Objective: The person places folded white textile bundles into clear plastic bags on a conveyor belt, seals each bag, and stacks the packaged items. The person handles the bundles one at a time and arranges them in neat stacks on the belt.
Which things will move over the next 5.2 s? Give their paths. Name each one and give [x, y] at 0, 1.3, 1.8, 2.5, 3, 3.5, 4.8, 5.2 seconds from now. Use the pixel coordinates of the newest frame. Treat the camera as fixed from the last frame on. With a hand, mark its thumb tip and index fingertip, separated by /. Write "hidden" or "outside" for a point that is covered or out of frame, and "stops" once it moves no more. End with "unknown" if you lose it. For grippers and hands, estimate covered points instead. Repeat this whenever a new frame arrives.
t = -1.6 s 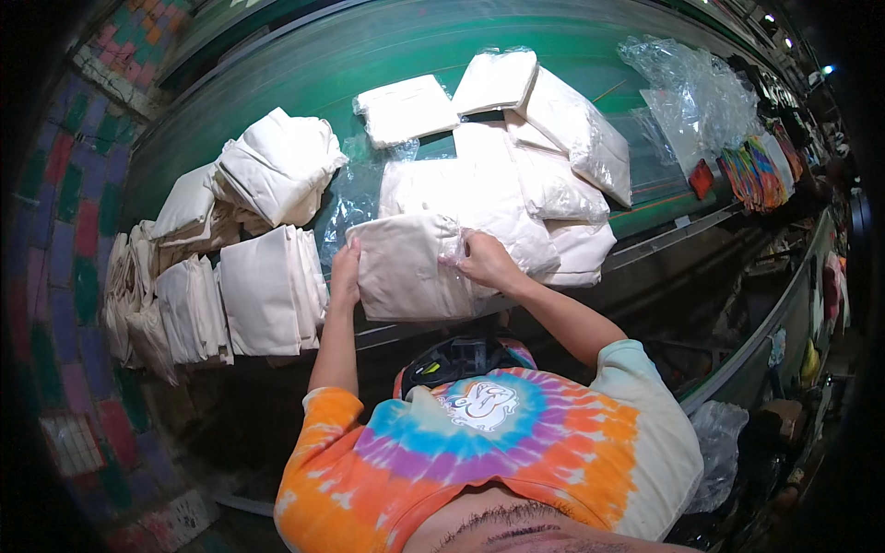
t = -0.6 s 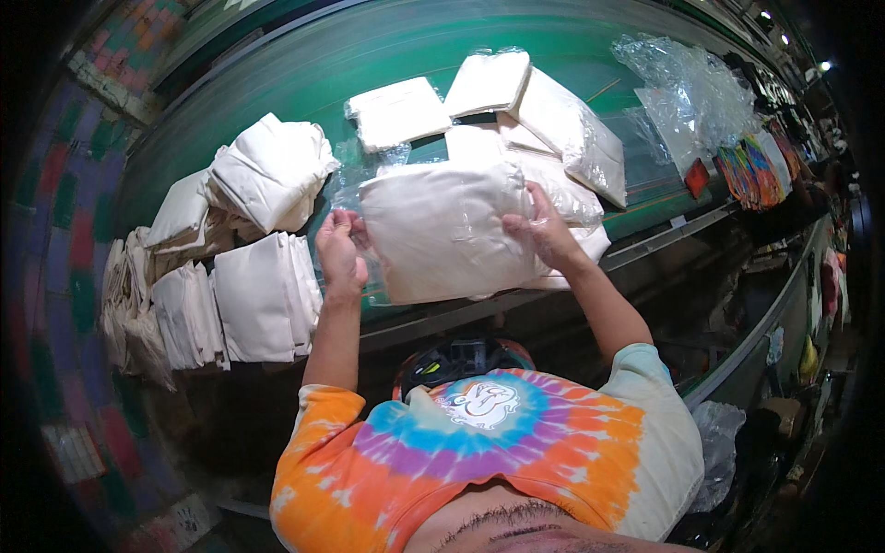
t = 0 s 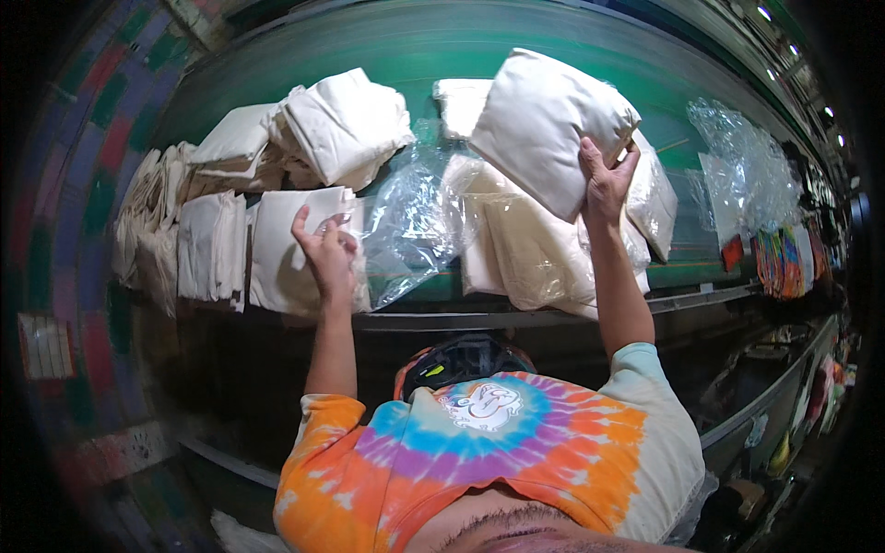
folded white textile bundle: [550, 131] [330, 119] stops
clear plastic bag: [412, 221] [429, 213] [504, 228] [438, 202] stops
folded white textile bundle: [532, 256] [532, 256] [532, 256] [538, 251] [537, 232] [537, 232] [546, 230] [565, 233]
clear plastic bag: [532, 259] [532, 259] [532, 259] [544, 254] [542, 235] [544, 238] [558, 236] [581, 241]
left hand: [329, 221]/[318, 210] [358, 210]/[352, 172] [473, 208]/[442, 211] [397, 209]/[392, 188] [498, 225]/[476, 213] [529, 279]/[537, 258] [563, 251]/[563, 240] [570, 279]/[575, 276]
right hand: [586, 138]/[615, 133] [517, 176]/[514, 187] [542, 187]/[528, 189] [520, 306]/[515, 255] [526, 285]/[521, 260] [537, 288]/[540, 271] [589, 276]/[595, 279] [597, 273]/[606, 272]

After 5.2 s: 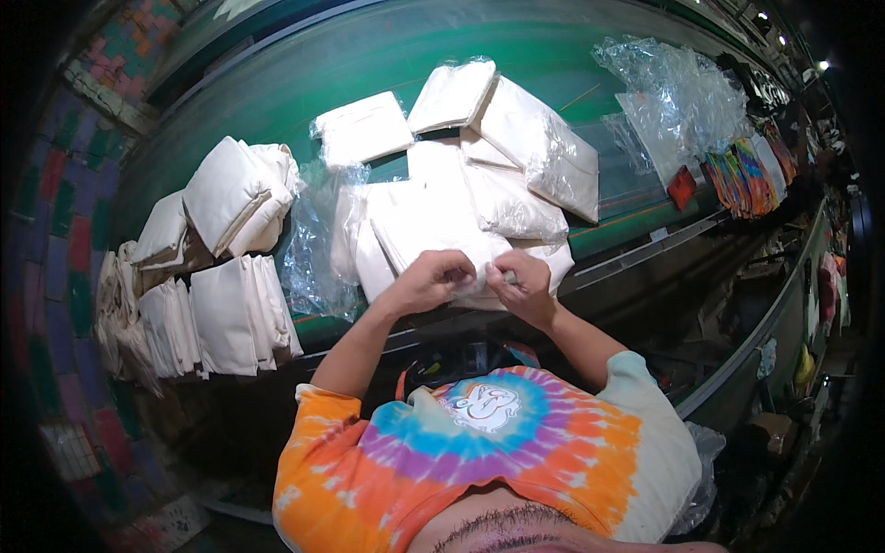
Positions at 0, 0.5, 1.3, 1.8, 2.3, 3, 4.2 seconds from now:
folded white textile bundle: [431, 242] [414, 244] [406, 240] [405, 249] [407, 252] [409, 259] [408, 261]
clear plastic bag: [438, 249] [416, 248] [411, 242] [409, 248] [411, 250] [415, 258] [414, 260]
left hand: [464, 283]/[468, 277] [390, 228]/[390, 233] [403, 208]/[405, 212] [419, 230]/[422, 223] [433, 231]/[436, 219] [435, 247]/[438, 237] [445, 248]/[461, 237]
right hand: [487, 269]/[496, 266] [448, 246]/[445, 236] [440, 237]/[444, 227] [435, 239]/[430, 240] [445, 233]/[446, 232] [445, 234]/[444, 234] [474, 248]/[464, 241]

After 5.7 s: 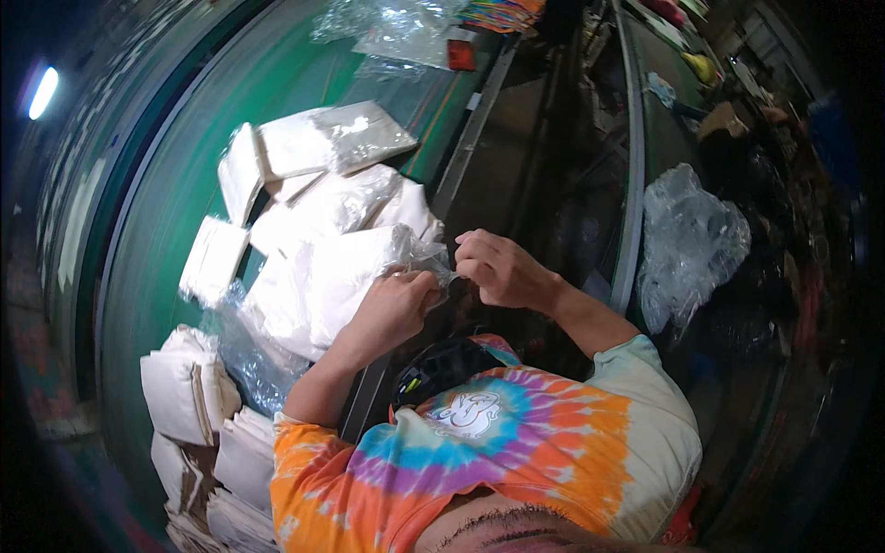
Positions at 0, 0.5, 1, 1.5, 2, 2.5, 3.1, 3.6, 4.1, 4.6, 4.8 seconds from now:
folded white textile bundle: [362, 276] [521, 215] [635, 224] [638, 162] [622, 126] [621, 77] [602, 72] [609, 72] [606, 86] [623, 109] [626, 120]
clear plastic bag: [380, 270] [535, 210] [634, 219] [641, 162] [627, 126] [624, 77] [606, 73] [612, 73] [610, 87] [626, 109] [629, 120]
left hand: [445, 304]/[435, 284] [541, 262]/[545, 255] [599, 202]/[615, 205] [611, 161]/[630, 165] [618, 123]/[632, 125] [623, 84]/[632, 86] [611, 77]/[620, 79] [612, 77]/[621, 79] [613, 88]/[619, 89] [629, 109]/[631, 106] [635, 118]/[631, 110]
right hand: [473, 269]/[468, 267] [606, 214]/[608, 204] [661, 209]/[662, 210] [673, 177]/[676, 178] [654, 135]/[667, 128] [635, 87]/[644, 84] [623, 81]/[628, 75] [626, 85]/[632, 74] [631, 102]/[634, 94] [639, 124]/[646, 116] [645, 134]/[650, 125]

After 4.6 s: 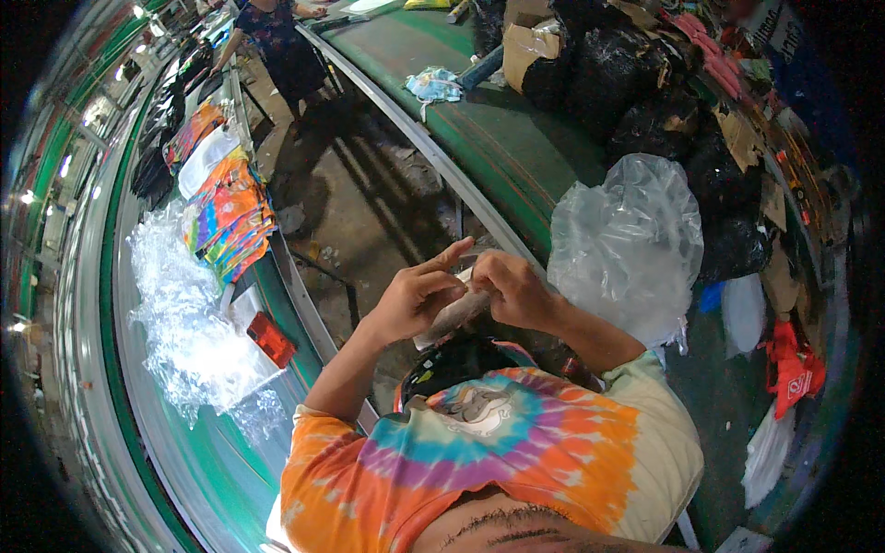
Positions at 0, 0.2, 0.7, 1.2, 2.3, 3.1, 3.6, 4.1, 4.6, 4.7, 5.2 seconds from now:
folded white textile bundle: [454, 311] [472, 331] [534, 384] [576, 418] outside outside outside outside outside outside outside
clear plastic bag: [456, 304] [476, 325] [542, 381] [586, 417] outside outside outside outside outside outside outside
left hand: [458, 298]/[457, 292] [478, 311]/[464, 309] [533, 377]/[519, 377] [580, 413]/[570, 410] outside outside outside outside outside outside outside
right hand: [484, 288]/[484, 282] [503, 294]/[500, 293] [539, 355]/[540, 357] [578, 384]/[578, 391] [481, 552]/outside outside [464, 548]/outside outside outside outside outside

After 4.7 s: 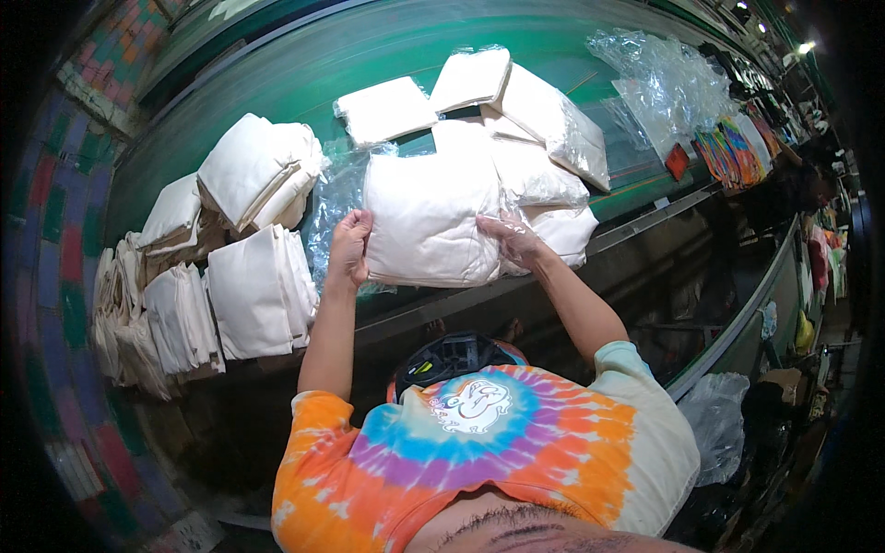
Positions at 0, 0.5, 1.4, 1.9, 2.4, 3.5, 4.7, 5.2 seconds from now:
folded white textile bundle: [245, 167] [245, 167] [245, 167] [245, 167] [245, 167] [237, 174] [193, 169] [196, 162]
folded white textile bundle: [433, 220] [488, 198] [485, 163] [396, 205] [419, 204] [425, 188] [423, 176] [423, 176]
clear plastic bag: [433, 220] [375, 212] [381, 216] [327, 208] stops
rumpled white textile bundle: [301, 159] [301, 159] [301, 159] [301, 159] [301, 159] [301, 159] [277, 168] [276, 164]
left hand: [369, 210]/[373, 217] [302, 208]/[312, 212] [359, 222]/[343, 218] [349, 253]/[348, 241] [309, 196]/[300, 176] [298, 178]/[284, 159] [205, 191]/[189, 181] [214, 185]/[199, 173]
right hand: [478, 220]/[473, 209] [532, 182]/[520, 176] [538, 167]/[526, 159] [450, 181]/[442, 181] [466, 191]/[461, 188] [468, 179]/[463, 180] [285, 184]/[298, 174] [279, 180]/[281, 169]

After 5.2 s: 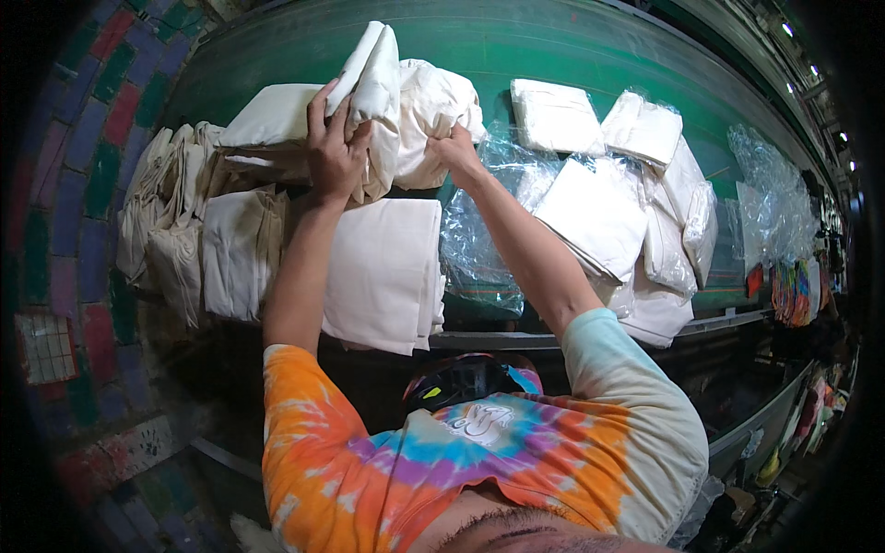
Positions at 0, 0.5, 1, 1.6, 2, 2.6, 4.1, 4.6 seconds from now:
folded white textile bundle: [362, 80] [393, 84] [429, 116] [446, 123] [393, 101] [469, 143] stops
folded white textile bundle: [595, 218] [595, 218] [585, 216] [598, 205] [483, 131] [386, 106] [434, 115] [434, 115]
clear plastic bag: [509, 187] [509, 187] [509, 187] [509, 187] [509, 187] [509, 187] [506, 237] [620, 268]
rumpled white textile bundle: [436, 120] [452, 127] hidden hidden hidden hidden hidden hidden
left hand: [373, 119]/[355, 95] [429, 108]/[421, 82] [484, 177]/[492, 154] [456, 174]/[449, 135] [388, 117]/[383, 106] [328, 134]/[329, 124] [504, 270]/[491, 246] [549, 255]/[550, 235]
right hand: [426, 137]/[430, 124] [492, 174]/[487, 159] [600, 208]/[622, 196] [624, 198]/[621, 176] [523, 133]/[515, 119] [414, 111]/[441, 113] [607, 258]/[616, 234] [599, 265]/[597, 258]

